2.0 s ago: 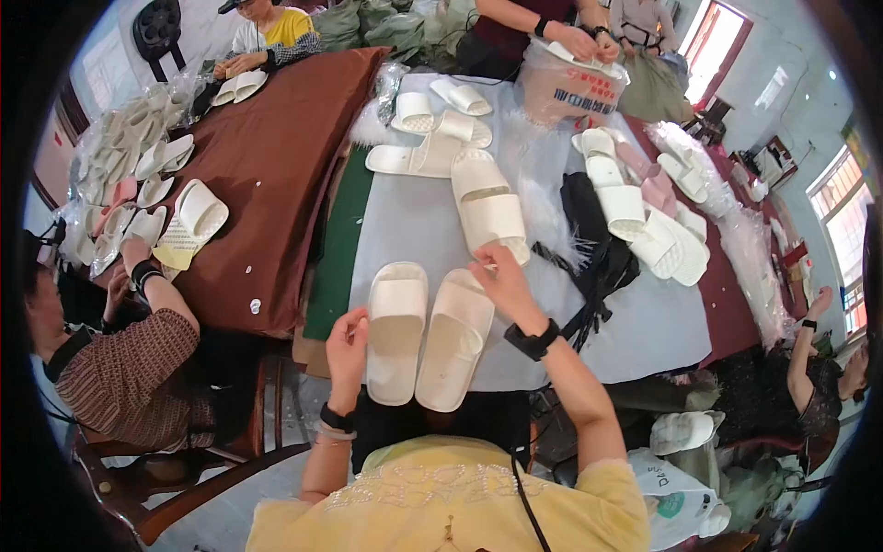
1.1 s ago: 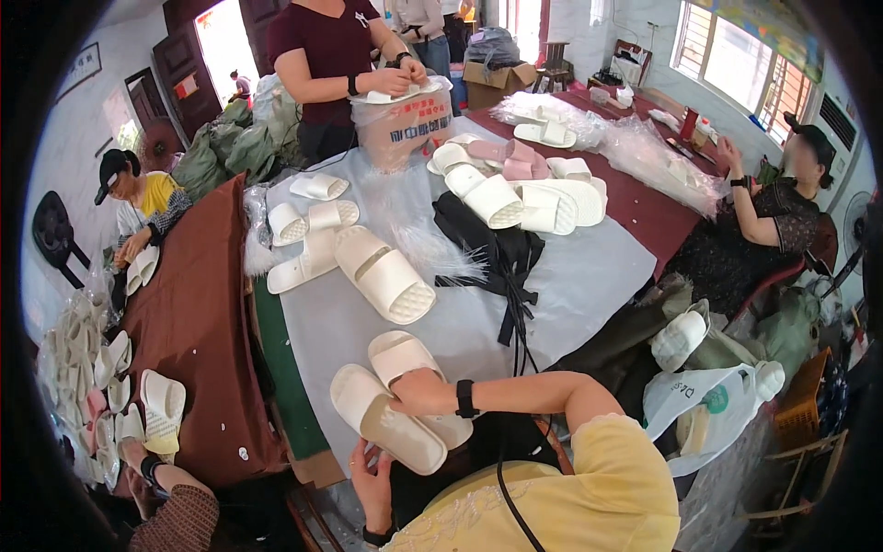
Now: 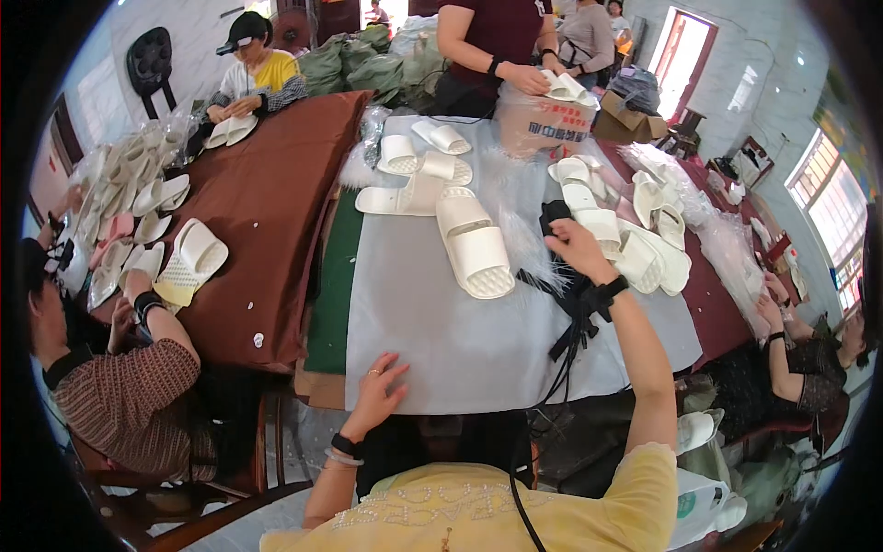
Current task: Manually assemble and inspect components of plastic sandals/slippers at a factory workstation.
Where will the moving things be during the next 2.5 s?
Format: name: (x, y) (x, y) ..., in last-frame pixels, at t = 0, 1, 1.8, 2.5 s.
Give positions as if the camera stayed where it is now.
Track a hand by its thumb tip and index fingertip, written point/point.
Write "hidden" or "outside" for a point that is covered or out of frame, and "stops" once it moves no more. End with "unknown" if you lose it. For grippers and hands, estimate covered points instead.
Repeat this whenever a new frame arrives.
cream slide slipper: (462, 218) (399, 296) (379, 343) (409, 346)
cream slide slipper: (480, 257) (441, 358) (480, 331) (466, 336)
left hand: (406, 388)/(407, 368) (368, 354)/(396, 329) (347, 339)/(390, 326) (395, 371)/(380, 353)
right hand: (548, 241)/(553, 226) (471, 370)/(441, 316) (506, 323)/(507, 305) (508, 349)/(510, 323)

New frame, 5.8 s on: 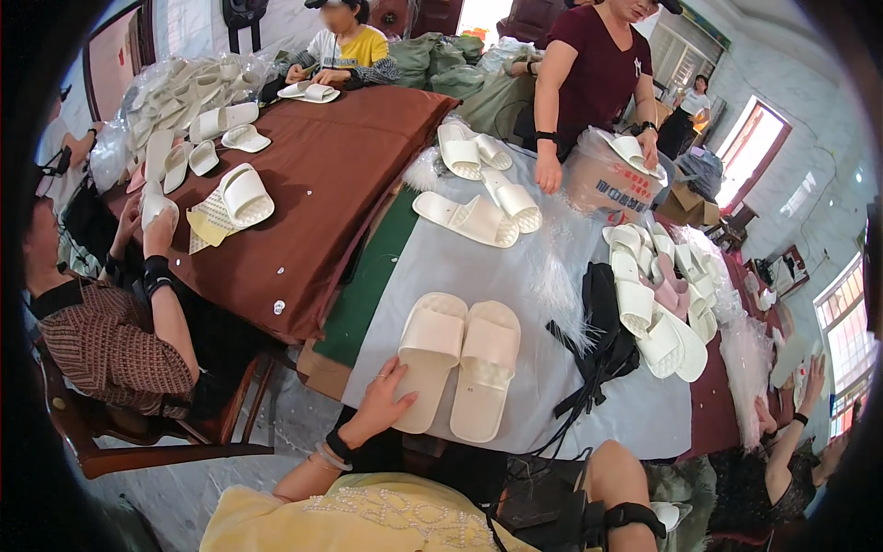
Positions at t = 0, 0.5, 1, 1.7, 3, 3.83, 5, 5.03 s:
thin clear plastic tie: hidden hidden hidden (564, 329) (605, 347) (493, 388) (497, 350) (497, 350)
left hand: (414, 397)/(404, 367) (406, 393)/(400, 370) (408, 397)/(406, 378) (412, 397)/(411, 379) (372, 366)/(393, 385) (479, 386)/(491, 376) (488, 370)/(492, 373) (489, 370)/(493, 373)

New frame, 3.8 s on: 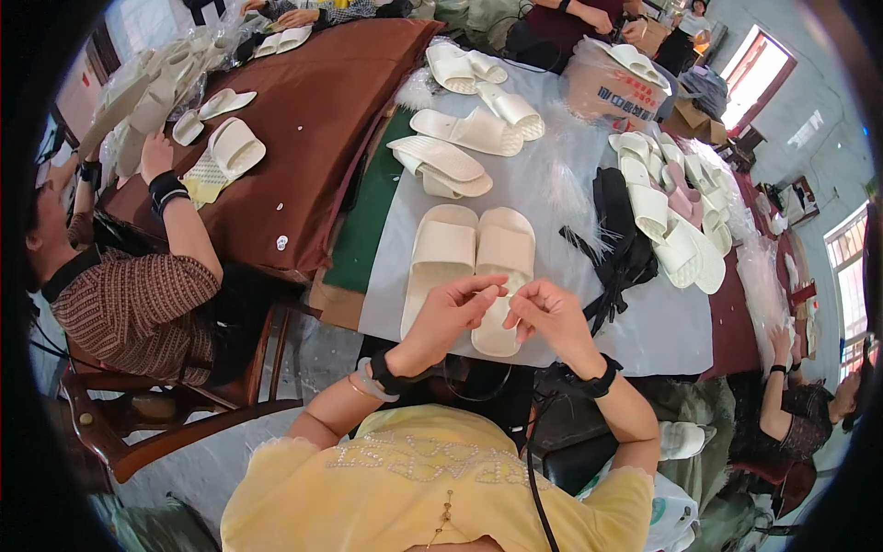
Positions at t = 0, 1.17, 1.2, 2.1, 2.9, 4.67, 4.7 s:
cream slide slipper: (440, 262) (440, 262) (440, 262) (440, 262) (439, 263) (430, 299) (434, 303)
cream slide slipper: (504, 269) (502, 291) (502, 290) (490, 316) (488, 317) (495, 317) (502, 312)
thin clear plastic tie: (508, 293) (509, 260) (509, 260) (518, 267) (464, 245) (456, 261) (456, 259)
left hand: (492, 291)/(504, 280) (501, 282)/(506, 284) (502, 281)/(507, 284) (513, 285)/(527, 281) (449, 262)/(458, 262) (438, 237)/(439, 240) (438, 238)/(438, 242)
right hand: (517, 299)/(514, 305) (508, 258)/(503, 258) (508, 259)/(503, 259) (515, 249)/(505, 255) (465, 214)/(464, 215) (489, 314)/(473, 304) (495, 312)/(479, 303)

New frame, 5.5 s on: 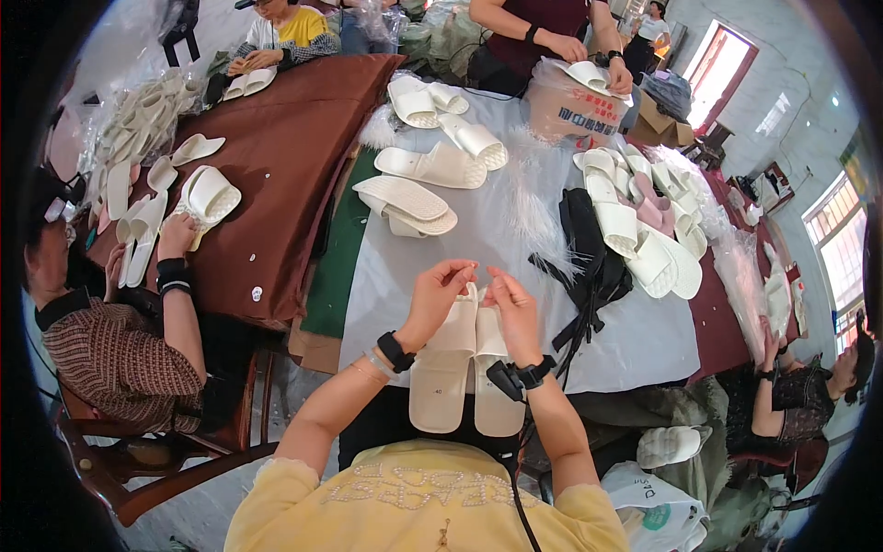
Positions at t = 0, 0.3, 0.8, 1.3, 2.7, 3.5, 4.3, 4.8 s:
thin clear plastic tie: (480, 276) (465, 296) (463, 300) stops
left hand: (468, 272)/(475, 267) (448, 290)/(454, 283) (455, 301)/(458, 294) (454, 300)/(456, 297) (454, 301)/(456, 298) (455, 301)/(457, 299) (454, 301)/(454, 301) (457, 307)/(457, 305)
right hand: (498, 280)/(488, 279) (483, 289)/(478, 289) (468, 302)/(469, 299) (466, 305)/(468, 303) stops

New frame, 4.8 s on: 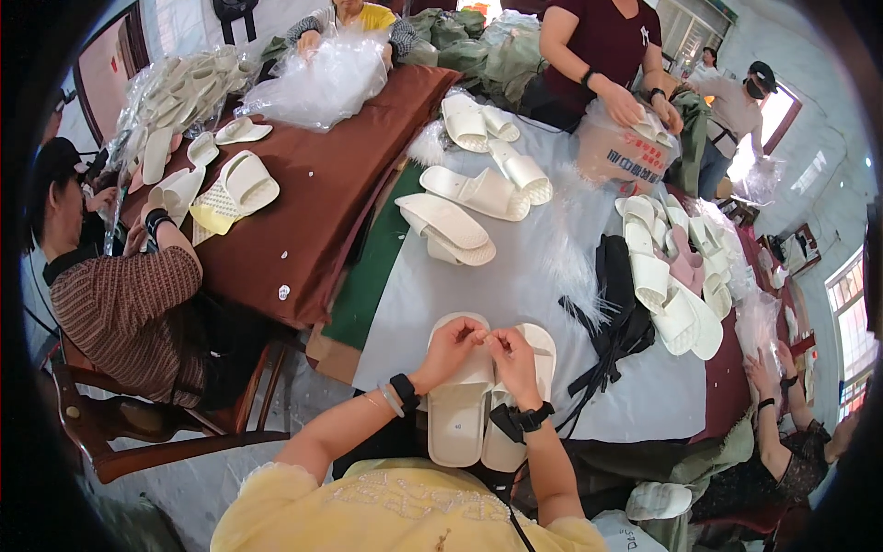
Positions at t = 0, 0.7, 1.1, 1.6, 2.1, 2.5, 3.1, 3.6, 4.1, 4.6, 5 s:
cream slide slipper: (458, 392) (458, 392) (458, 392) (458, 392) (458, 392) (458, 392) (458, 392) (505, 387) (733, 353) (713, 353) (692, 368)
cream slide slipper: (516, 396) (516, 396) (516, 396) (516, 396) (516, 396) (516, 396) (516, 396) (570, 415) (743, 400) (691, 397) (686, 422)
thin clear plastic tie: (487, 335) (486, 330) (484, 331) (480, 329) (482, 334) (486, 330) (496, 324) (577, 352) (774, 282) hidden hidden
left hand: (482, 336)/(482, 333) (476, 327)/(478, 325) (476, 328)/(479, 325) (473, 328)/(474, 324) (478, 335)/(477, 333) (480, 333)/(480, 332) (469, 328)/(472, 322) (435, 335)/(440, 328) (450, 338)/(455, 333) (451, 295)/(438, 258) (465, 272)/(470, 220)
right hand: (490, 340)/(491, 337) (491, 337)/(491, 334) (489, 336)/(490, 334) (487, 337)/(489, 332) (487, 339)/(489, 335) (492, 338)/(493, 335) (515, 330)/(514, 329) (599, 348)/(592, 346) (798, 276)/(789, 263) (747, 346)/(742, 343) (716, 348)/(720, 345)

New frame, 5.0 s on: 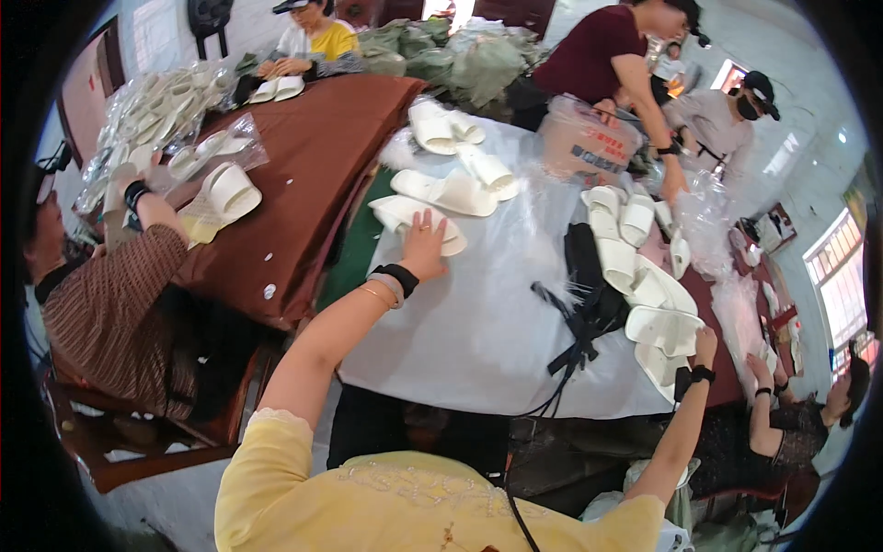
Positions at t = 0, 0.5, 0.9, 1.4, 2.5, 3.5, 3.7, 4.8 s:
cream slide slipper: (413, 218) (422, 176) (405, 284) (432, 325) (410, 311) (413, 346) stops
cream slide slipper: (437, 241) (480, 190) (492, 281) (583, 339) (464, 332) (465, 356) stops
cream slide slipper: (444, 190) (444, 190) (444, 190) (444, 190) (444, 190) (443, 200) (441, 197) (317, 281)
left hand: (442, 270)/(444, 220) (408, 179)/(408, 167) (382, 297)/(398, 284) (422, 278)/(426, 287) (428, 366)/(408, 319) (482, 234)/(475, 222) (462, 227)/(462, 225) (493, 310)/(493, 304)
right hand: (699, 330)/(702, 327) (609, 305)/(600, 288) (549, 282)/(514, 266) (652, 304)/(637, 297) (471, 323)/(476, 285) (385, 391)/(372, 360) (318, 450)/(294, 423) (463, 438)/(346, 466)

